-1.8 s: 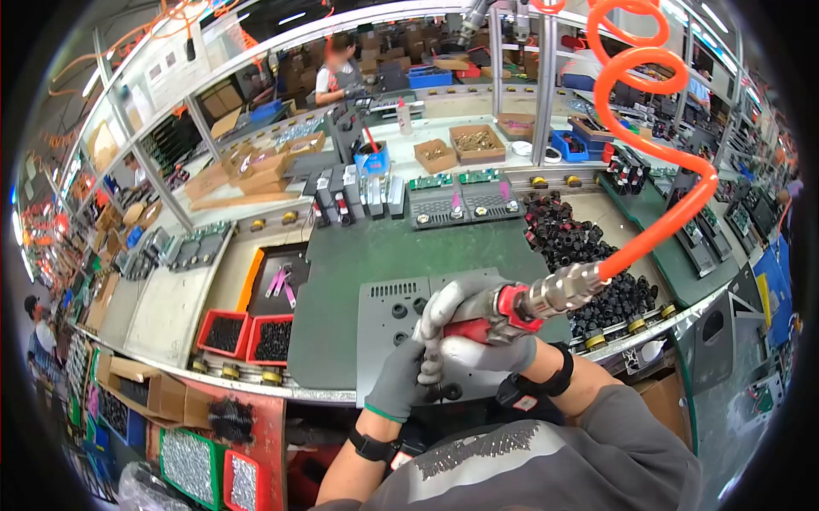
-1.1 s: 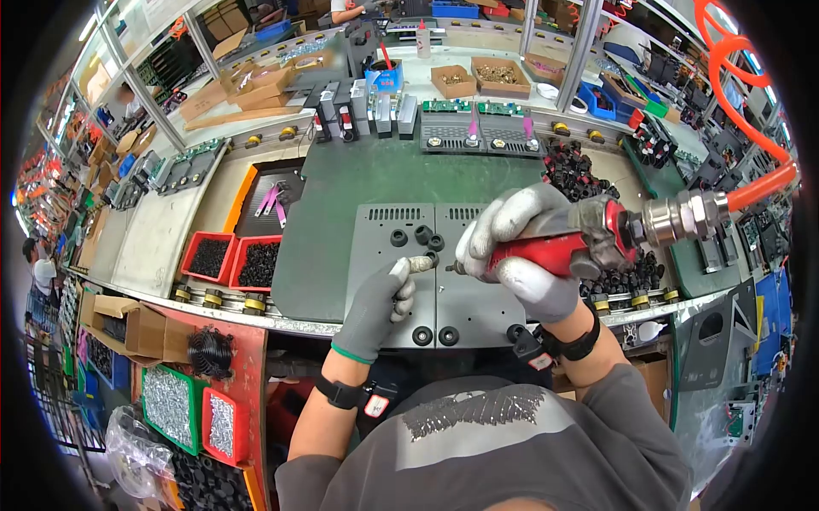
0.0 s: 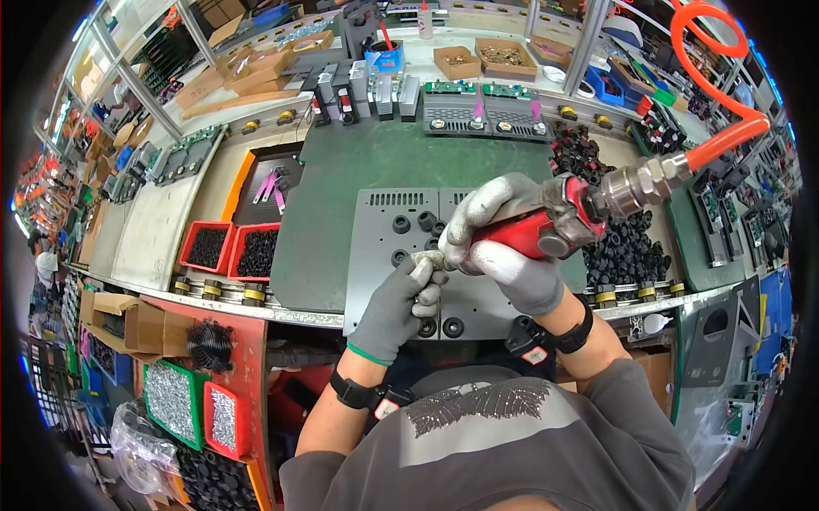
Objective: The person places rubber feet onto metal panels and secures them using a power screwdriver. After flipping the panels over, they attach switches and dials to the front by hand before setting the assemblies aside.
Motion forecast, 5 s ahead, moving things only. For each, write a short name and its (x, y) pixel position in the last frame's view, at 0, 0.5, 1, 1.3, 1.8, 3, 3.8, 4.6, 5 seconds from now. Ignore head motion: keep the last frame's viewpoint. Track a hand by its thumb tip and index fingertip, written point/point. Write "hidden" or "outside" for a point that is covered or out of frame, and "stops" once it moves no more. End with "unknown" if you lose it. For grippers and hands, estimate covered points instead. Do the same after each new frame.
red pneumatic screwdriver: (540, 227) (549, 243) (528, 255) (522, 268) (467, 265) (319, 295) (573, 293) (624, 245) (584, 227)
black rubber foot: (401, 259) (401, 259) (401, 259) (401, 259) (329, 281) (340, 336) (354, 325) stops
left hand: (422, 262)/(442, 258) (426, 261)/(442, 266) (424, 264)/(434, 271) (413, 272)/(416, 272) (338, 292)/(323, 274) (369, 343)/(348, 330) (170, 485)/(164, 494) (184, 316)/(173, 282) (432, 265)/(439, 255)
right hand: (474, 251)/(481, 217) (479, 266)/(488, 235) (458, 282)/(463, 251) (444, 292)/(437, 262) (401, 307)/(396, 268) (304, 328)/(295, 313) (541, 334)/(537, 266) (570, 264)/(583, 226) (557, 238)/(563, 220)

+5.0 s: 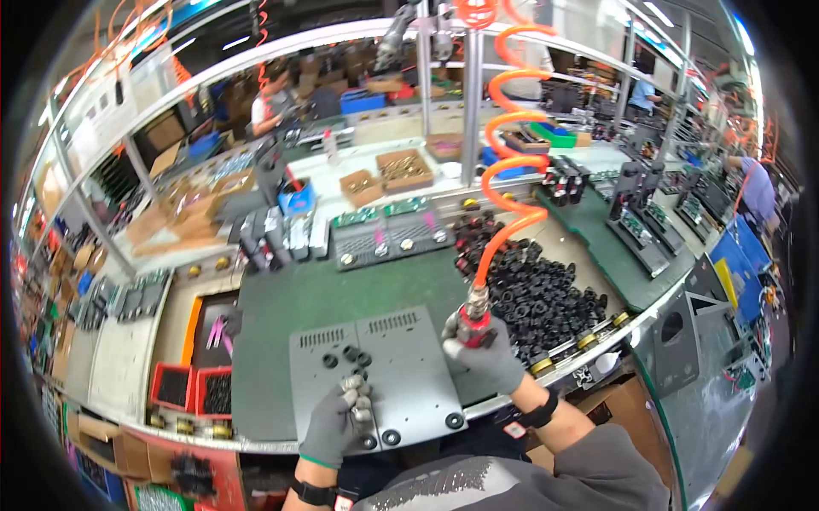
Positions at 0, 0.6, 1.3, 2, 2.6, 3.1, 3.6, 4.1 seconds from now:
red pneumatic screwdriver: (472, 328) (503, 345) (463, 351) (441, 364) (472, 297) (444, 262) (419, 257) (434, 252)
black rubber foot: (363, 359) (363, 359) (363, 359) (363, 359) (363, 358) (420, 316) stops
left hand: (352, 393)/(356, 383) (408, 376)/(415, 372) (386, 374)/(397, 376) (380, 362)/(394, 374) (354, 346)/(336, 351) (427, 324)/(418, 313) (424, 322)/(411, 317) (389, 309)/(395, 307)
right hand: (449, 346)/(450, 329) (454, 374)/(452, 349) (412, 379)/(411, 357) (392, 387)/(389, 370) (433, 321)/(430, 296) (416, 280)/(418, 261) (398, 279)/(397, 266) (401, 277)/(401, 259)

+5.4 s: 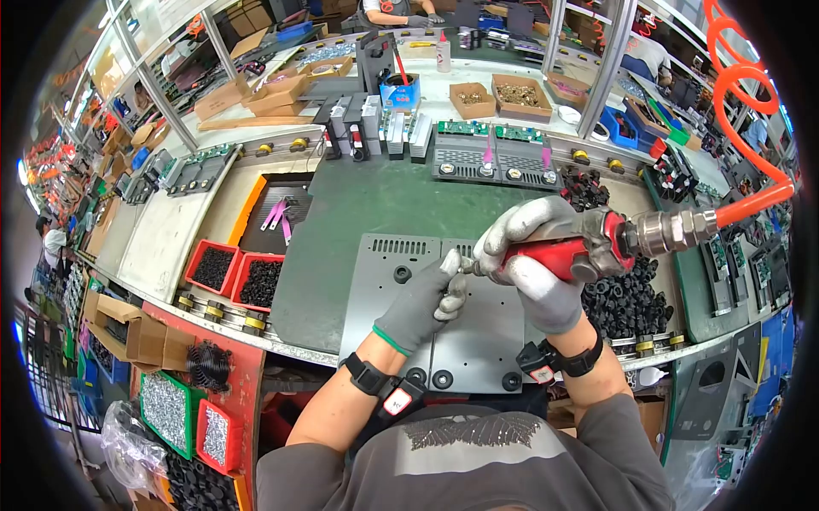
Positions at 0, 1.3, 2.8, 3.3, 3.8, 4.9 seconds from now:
red pneumatic screwdriver: (569, 253) (508, 209) (523, 275) (531, 271) (516, 269) (463, 190)
black rubber foot: (402, 273) (402, 273) (402, 273) (402, 273) (402, 273) (420, 249)
left hand: (449, 251)/(473, 267) (457, 262)/(438, 257) (441, 267)/(457, 280) (425, 255)/(450, 266) (430, 259)/(453, 274) (430, 262)/(423, 243)
right hand: (509, 267)/(517, 229) (464, 227)/(468, 203) (464, 297)/(478, 247) (471, 290)/(485, 238) (461, 290)/(471, 237) (424, 210)/(427, 186)

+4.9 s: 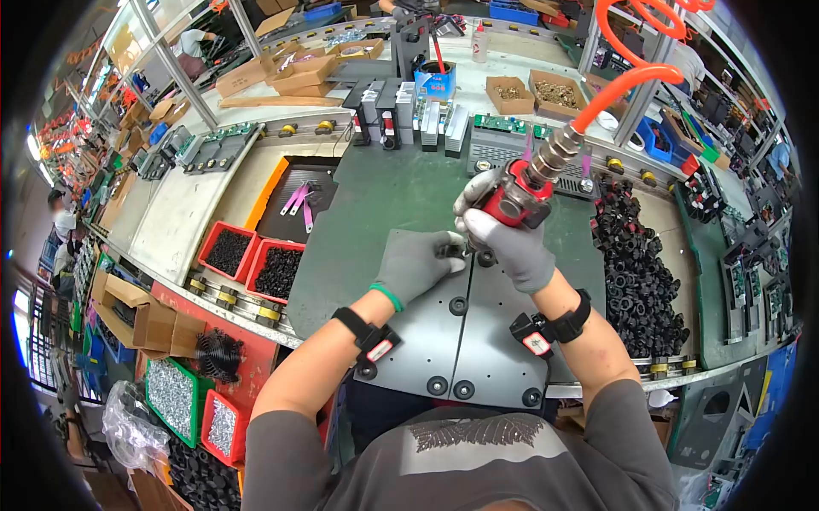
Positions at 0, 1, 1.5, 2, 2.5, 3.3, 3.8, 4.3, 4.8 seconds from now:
red pneumatic screwdriver: (514, 202) (486, 180) (585, 263) (593, 300) (557, 337) (575, 339) (557, 323) (554, 312) (521, 308)
black rubber foot: (458, 305) (458, 305) (458, 305) (458, 305) (458, 305) (458, 305) (457, 305) (432, 290) (430, 288)
left hand: (463, 268)/(457, 247) (434, 241)/(436, 229) (458, 280)/(480, 281) (472, 293)/(489, 295) (470, 280)/(479, 293) (447, 286)/(451, 291) (457, 320)/(448, 302) (431, 305)/(425, 283) (427, 307)/(421, 286)
right hand: (471, 220)/(475, 193) (452, 204)/(453, 183) (528, 282)/(526, 242) (526, 318)/(533, 283) (498, 351)/(511, 293) (520, 353)/(532, 291) (498, 331)/(508, 280) (494, 323)/(503, 268) (476, 316)/(485, 259)

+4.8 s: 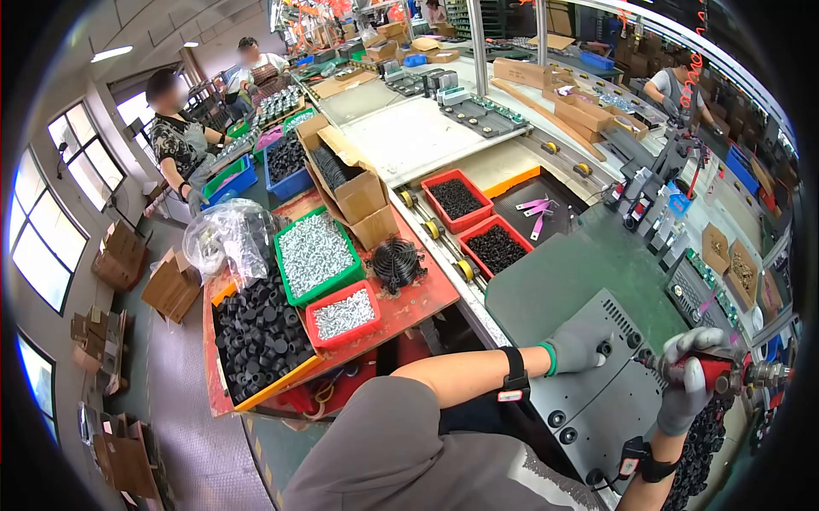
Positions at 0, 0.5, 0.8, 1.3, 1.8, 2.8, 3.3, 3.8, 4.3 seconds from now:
red pneumatic screwdriver: (706, 373) (706, 370) (707, 372) (700, 375) (701, 411) (701, 437) (705, 447) stops
right hand: (693, 362)/(702, 338) (687, 362)/(699, 335) (687, 364)/(699, 338) (682, 367)/(695, 343) (683, 397)/(696, 384) (687, 423)/(700, 411) (697, 430)/(708, 418) stops

